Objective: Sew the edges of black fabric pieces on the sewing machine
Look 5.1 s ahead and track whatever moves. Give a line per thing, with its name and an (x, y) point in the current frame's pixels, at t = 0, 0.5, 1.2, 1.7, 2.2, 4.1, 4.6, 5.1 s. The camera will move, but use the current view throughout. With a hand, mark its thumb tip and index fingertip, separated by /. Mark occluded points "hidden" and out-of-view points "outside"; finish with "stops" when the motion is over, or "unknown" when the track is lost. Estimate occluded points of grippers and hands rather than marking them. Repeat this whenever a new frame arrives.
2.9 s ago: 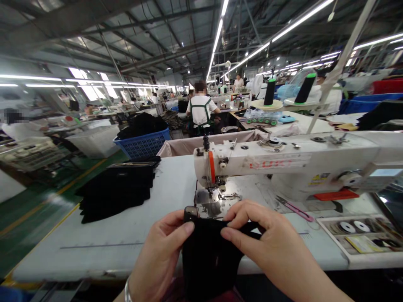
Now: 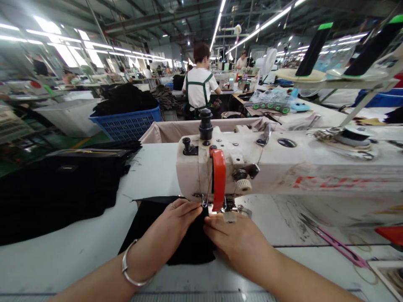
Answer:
black fabric piece with zipper: (179, 235) (182, 233) (181, 230) (178, 229) (170, 226) (166, 213) (169, 213) (165, 195)
left hand: (196, 223)/(206, 212) (185, 219)/(210, 213) (185, 217)/(209, 214) (195, 228)/(208, 215) (186, 237)/(203, 221) unknown
right hand: (216, 234)/(205, 232) (216, 234)/(205, 232) (213, 234)/(205, 233) (234, 235)/(219, 239) (224, 229)/(226, 232) (226, 257)/(218, 259) (222, 252)/(210, 250) (221, 235)/(208, 226)

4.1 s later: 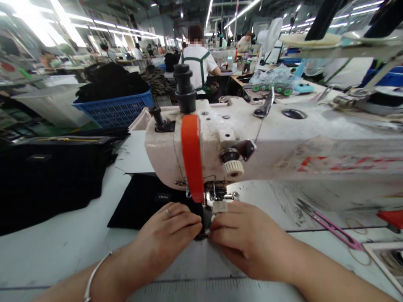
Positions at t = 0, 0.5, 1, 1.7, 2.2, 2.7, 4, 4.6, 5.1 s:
black fabric piece with zipper: (154, 204) (157, 203) (154, 185) (158, 218) (162, 249) (159, 247) (170, 249) (169, 255) (169, 254)
right hand: (218, 246)/(210, 248) (214, 240)/(201, 239) (214, 223)/(201, 214) (213, 222)/(202, 215) (209, 232)/(195, 219) (215, 228)/(199, 220) outside outside outside

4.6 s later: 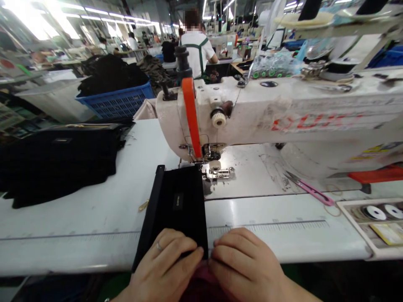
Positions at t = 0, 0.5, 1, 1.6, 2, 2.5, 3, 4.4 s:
black fabric piece with zipper: (176, 211) (176, 210) (176, 189) (173, 169) (168, 154) (166, 152) (165, 157) (166, 199)
right hand: (216, 264)/(210, 266) (212, 253)/(204, 253) (210, 221)/(201, 227) (209, 203)/(199, 198) (212, 191)/(201, 190) (211, 191)/(201, 192) (208, 191)/(202, 193) (209, 200)/(201, 196)

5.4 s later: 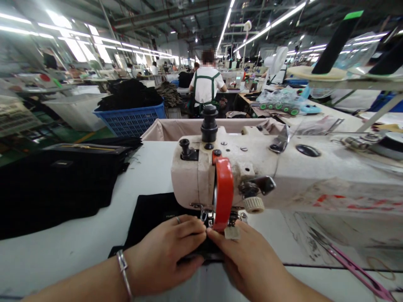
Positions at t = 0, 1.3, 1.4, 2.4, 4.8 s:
black fabric piece with zipper: (161, 220) (160, 206) (161, 205) (161, 196) hidden
black fabric piece with zipper: (54, 176) (54, 176) (54, 176) (54, 176) (28, 185)
left hand: (201, 252)/(211, 238) (204, 231)/(210, 238) (204, 226)/(208, 234) (200, 219)/(207, 223) (57, 186)/(63, 177)
right hand: (228, 249)/(206, 235) (218, 237)/(207, 235) (217, 234)/(208, 231) (219, 225)/(207, 219) unknown

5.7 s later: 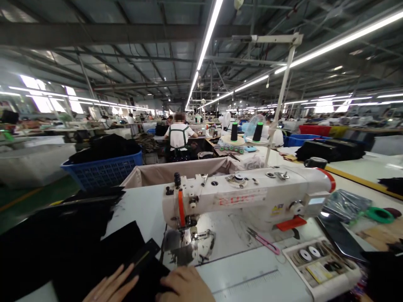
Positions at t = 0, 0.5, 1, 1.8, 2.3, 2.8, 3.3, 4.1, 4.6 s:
black fabric piece with zipper: (135, 268) outside outside outside outside (157, 267) (159, 256) (157, 253) (156, 245)
right hand: outside/(156, 299) outside/(169, 289) outside outside (168, 285)/(163, 283) (189, 258)/(183, 258) (187, 265)/(181, 259) (190, 261)/(179, 259) (204, 241)/(200, 239)

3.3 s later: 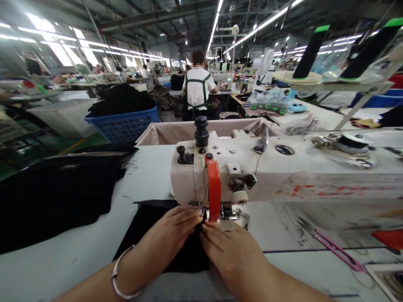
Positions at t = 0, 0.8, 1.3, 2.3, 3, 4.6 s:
black fabric piece with zipper: (171, 237) (169, 235) (164, 232) (160, 224) (162, 215) (160, 193)
left hand: (185, 231)/(207, 224) (191, 230)/(208, 222) (183, 245)/(198, 233) (197, 241)/(210, 235) (200, 239)/(209, 239) (196, 212)/(202, 217)
right hand: (208, 247)/(200, 237) (212, 245)/(198, 240) (231, 221)/(225, 217) (207, 253)/(206, 260) (219, 254)/(216, 260) (213, 236)/(204, 238)

